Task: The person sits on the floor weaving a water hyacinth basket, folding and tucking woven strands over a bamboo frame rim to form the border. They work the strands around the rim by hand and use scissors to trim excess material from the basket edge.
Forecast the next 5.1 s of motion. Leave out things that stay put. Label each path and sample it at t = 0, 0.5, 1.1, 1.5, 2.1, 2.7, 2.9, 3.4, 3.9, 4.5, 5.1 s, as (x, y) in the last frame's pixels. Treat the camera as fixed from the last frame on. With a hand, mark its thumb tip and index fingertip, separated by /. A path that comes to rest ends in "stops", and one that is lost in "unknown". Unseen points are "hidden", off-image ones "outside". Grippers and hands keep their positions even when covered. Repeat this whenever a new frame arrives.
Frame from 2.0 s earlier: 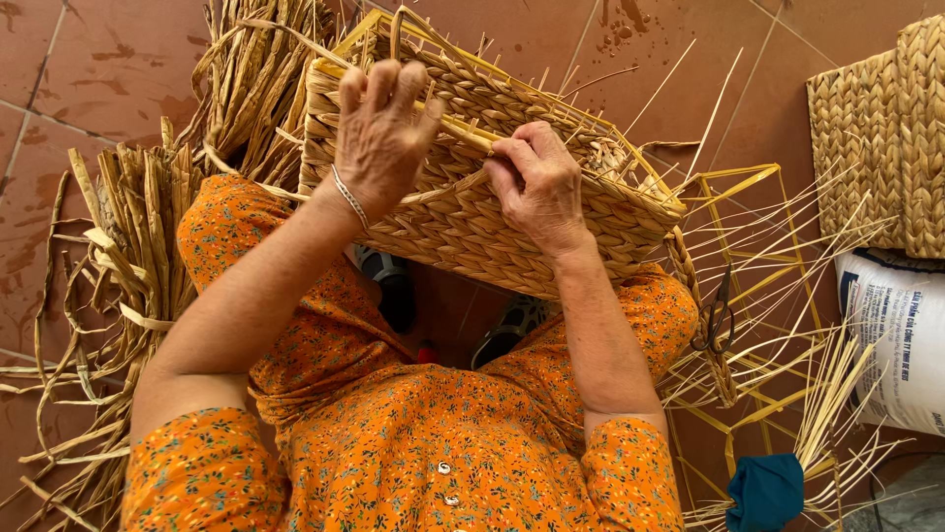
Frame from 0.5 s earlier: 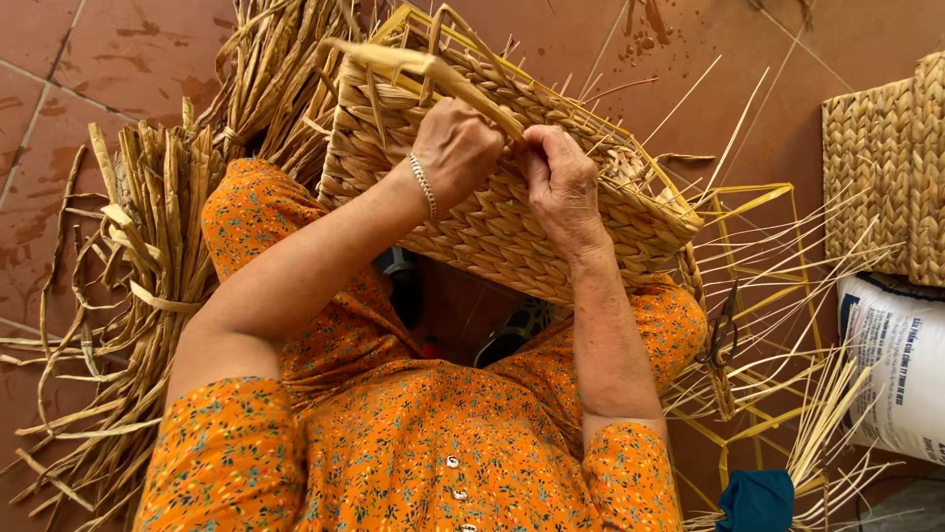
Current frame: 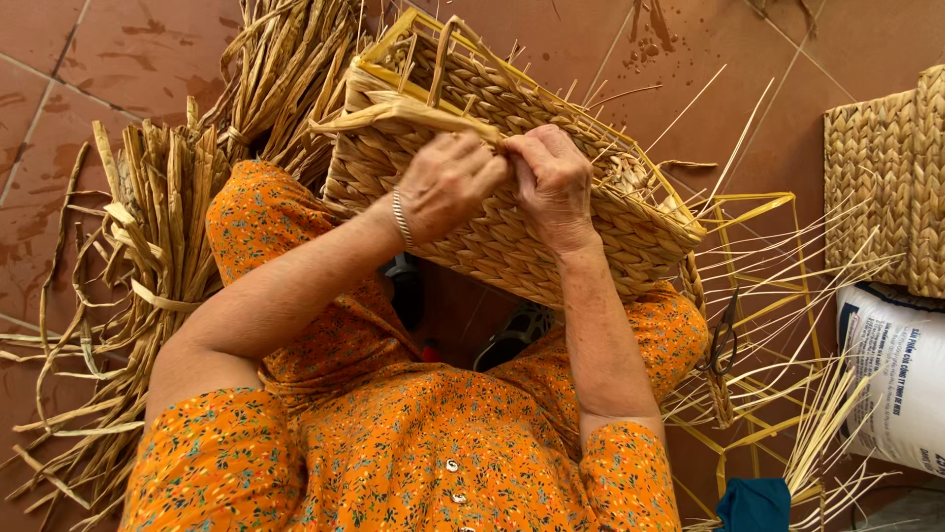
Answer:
left hand: (497, 168)/(496, 162) (502, 139)/(506, 129) (457, 195)/(444, 172) (419, 108)/(422, 117) (476, 168)/(491, 151) (425, 131)/(402, 134) (421, 175)/(408, 142) (454, 140)/(464, 127) (471, 151)/(468, 150) (402, 139)/(405, 132) (388, 102)/(389, 97)
right hand: (508, 146)/(507, 138) (522, 146)/(524, 144) (522, 121)/(513, 108) (504, 146)/(500, 132) (502, 124)/(498, 122) (491, 123)/(502, 126) (488, 111)/(491, 98) (492, 120)/(492, 118) (488, 108)/(486, 104) (487, 105)/(493, 123) (465, 132)/(464, 108)

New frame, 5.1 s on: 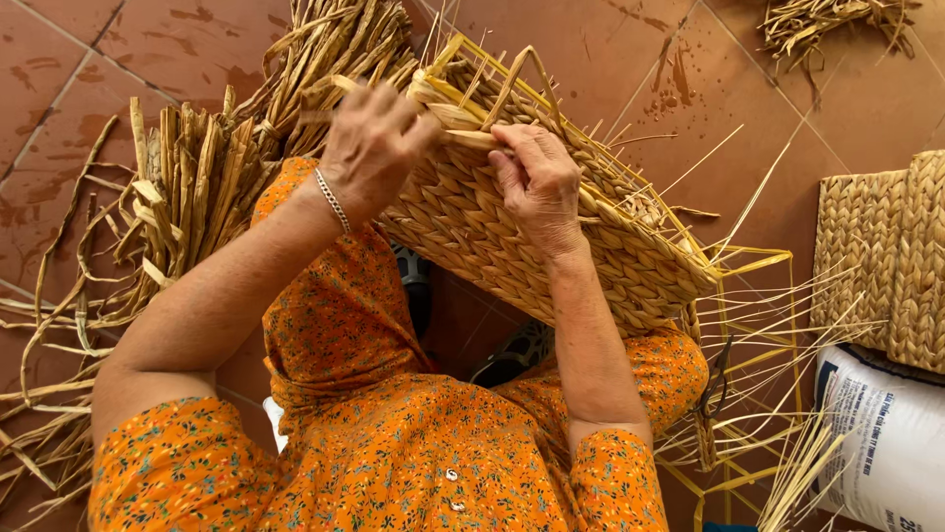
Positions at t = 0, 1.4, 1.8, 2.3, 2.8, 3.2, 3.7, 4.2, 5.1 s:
left hand: (424, 117)/(426, 113) (439, 112)/(450, 70) (456, 99)/(448, 112) (458, 162)/(450, 112) (394, 151)/(404, 148) (377, 62)/(382, 70) (425, 152)/(429, 141) (471, 98)/(468, 84) (453, 94)/(448, 86)
right hand: (495, 156)/(498, 134) (490, 143)/(493, 132) (495, 140)/(494, 131) (480, 130)/(491, 117) (501, 109)/(506, 118) (482, 112)/(475, 100) (488, 125)/(479, 100) (502, 120)/(494, 107) (482, 105)/(485, 113)

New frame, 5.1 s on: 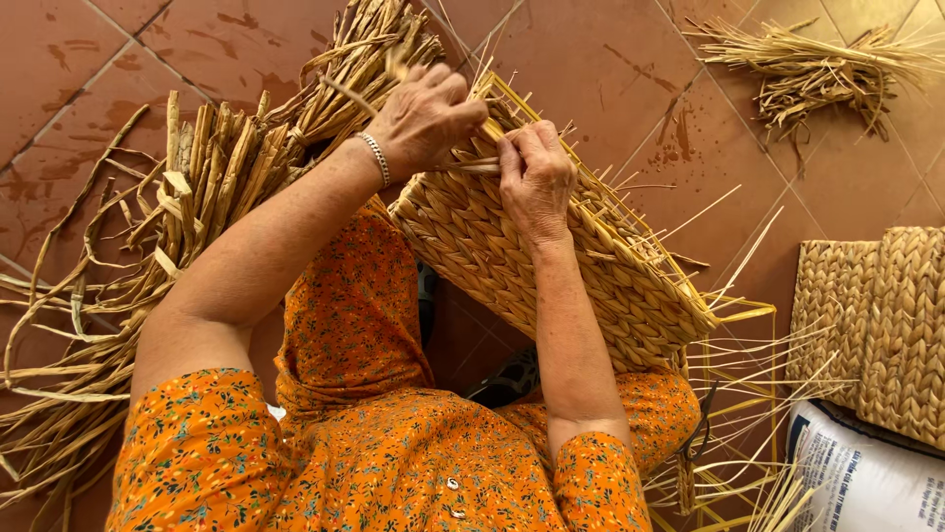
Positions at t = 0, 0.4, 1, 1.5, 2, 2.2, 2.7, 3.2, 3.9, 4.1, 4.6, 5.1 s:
left hand: (478, 124)/(474, 116) (468, 134)/(452, 132) (436, 177)/(427, 160) (439, 96)/(432, 102) (472, 165)/(475, 144) (458, 177)/(476, 155) (479, 112)/(493, 114) (468, 133)/(481, 142) (481, 127)/(481, 130) (467, 94)/(465, 108) (437, 43)/(437, 51) (466, 57)/(464, 66)
right hand: (504, 138)/(506, 146) (508, 129)/(524, 136) (506, 134)/(498, 125) (504, 165)/(481, 136) (497, 163)/(484, 139) (502, 168)/(483, 129) (505, 179)/(485, 134) (489, 184)/(481, 137) (478, 188)/(487, 162) (475, 170)/(485, 161) (481, 177)/(507, 138) (479, 161)/(483, 124)

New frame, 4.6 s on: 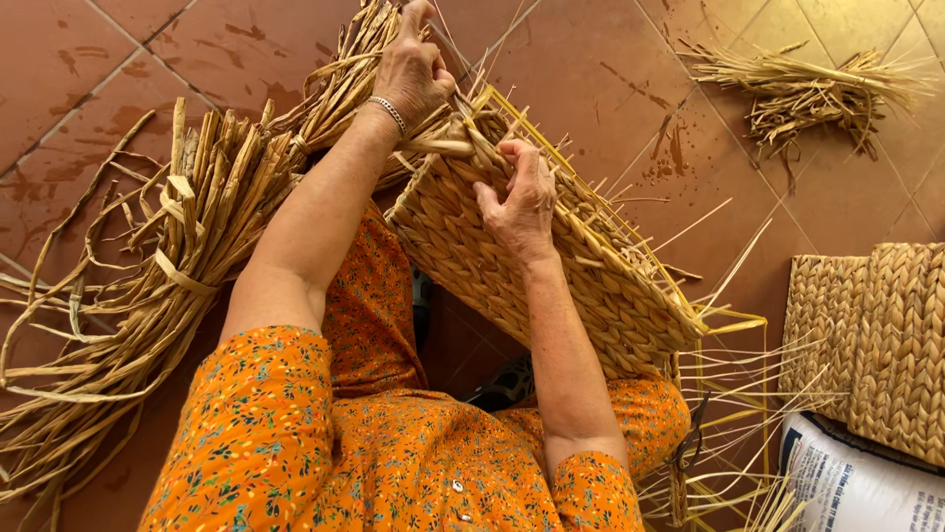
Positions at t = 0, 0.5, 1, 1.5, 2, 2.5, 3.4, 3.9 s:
woven water hyacinth basket with yellow frame: (534, 242) (535, 245) (536, 243) (539, 232) (529, 233) (534, 208) (552, 277) (541, 275)
left hand: (439, 57)/(438, 65) (466, 71)/(464, 79) (451, 82)/(453, 86) (432, 84)/(434, 84) (391, 73)/(405, 85) (416, 116)/(427, 81) (527, 438)/(578, 399) (617, 419)/(665, 403)
right hand: (479, 186)/(504, 150) (477, 171)/(482, 135) (483, 179)/(482, 139) (624, 255)/(628, 251) (622, 295)/(680, 308) (646, 275)/(673, 274) (624, 360)/(650, 337) (592, 387)/(638, 380)

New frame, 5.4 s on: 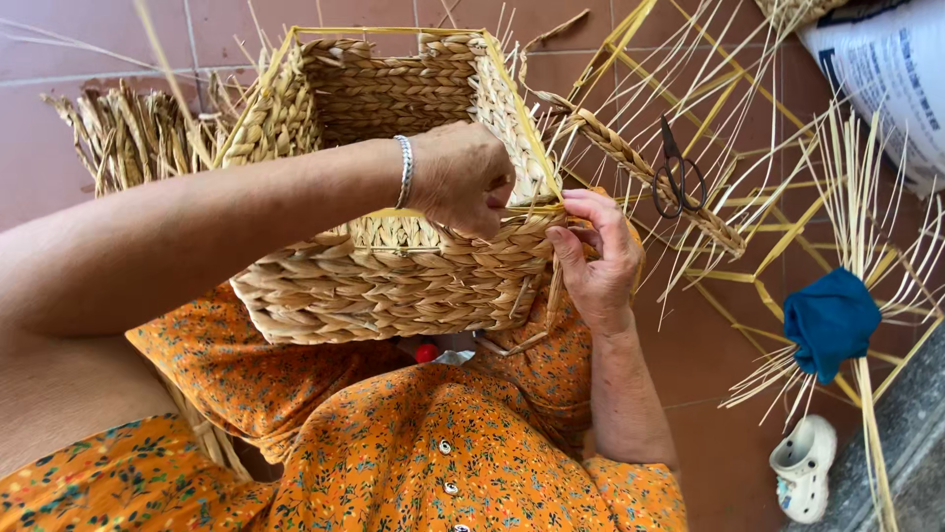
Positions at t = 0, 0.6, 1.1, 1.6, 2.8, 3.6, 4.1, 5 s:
woven water hyacinth basket with yellow frame: (387, 199) (389, 192) (383, 203) (348, 185) (404, 190) (418, 180) (416, 184) (365, 195)
black metal scissors: (675, 173) (675, 173) (675, 173) (675, 173) (750, 205) (591, 266) (577, 259) (717, 182)
left hand: (482, 222)/(469, 210) (505, 165)/(504, 165) (563, 166)/(566, 150) (416, 308)/(434, 255) (489, 184)/(479, 167) (496, 193)/(484, 181) (496, 201)/(508, 184) (456, 193)/(472, 142)
right hand: (547, 227)/(569, 201) (542, 204)/(560, 181) (533, 186)/(552, 166) (578, 168)/(579, 164) (729, 244)/(765, 184) (590, 279)/(589, 234) (570, 274)/(571, 226) (696, 204)/(730, 175)

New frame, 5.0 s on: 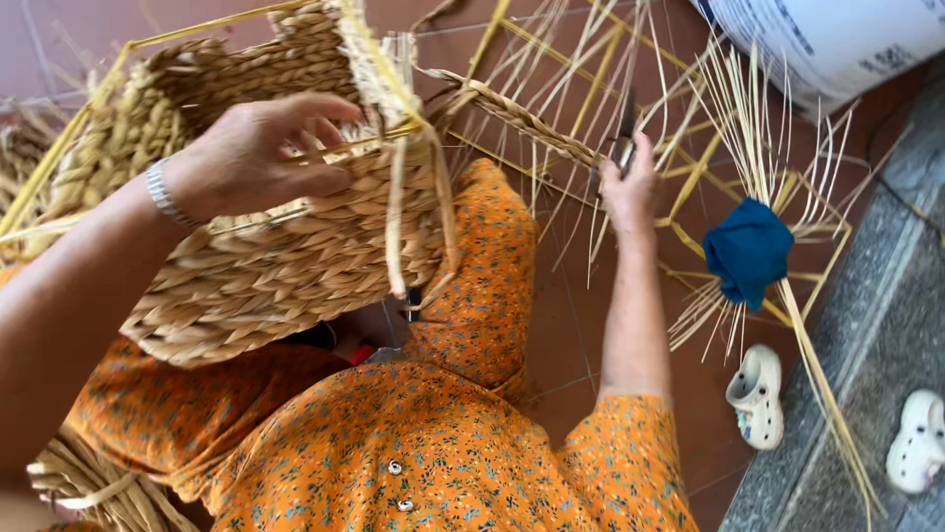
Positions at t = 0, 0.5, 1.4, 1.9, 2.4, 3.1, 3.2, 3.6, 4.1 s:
woven water hyacinth basket with yellow frame: (244, 192) (232, 181) (240, 185) (244, 186) (224, 180) (226, 178) (222, 181) (231, 175) (228, 174)
black metal scissors: (625, 136) (581, 134) (584, 143) stops
left hand: (345, 177)/(354, 122) (353, 152)/(355, 141) (408, 115)/(410, 101) (366, 136)/(382, 86) (420, 199)/(421, 151) (399, 191)/(398, 171) (400, 197)/(400, 176) (413, 222)/(421, 168) (411, 213)/(412, 157)
right hand: (610, 161)/(635, 127) (588, 135)/(589, 139) (407, 149)/(396, 85) (405, 150)/(404, 134) (423, 190)/(429, 177) (473, 155)/(473, 182) (460, 155)/(460, 184) (464, 132)/(460, 116) (423, 146)/(415, 123)

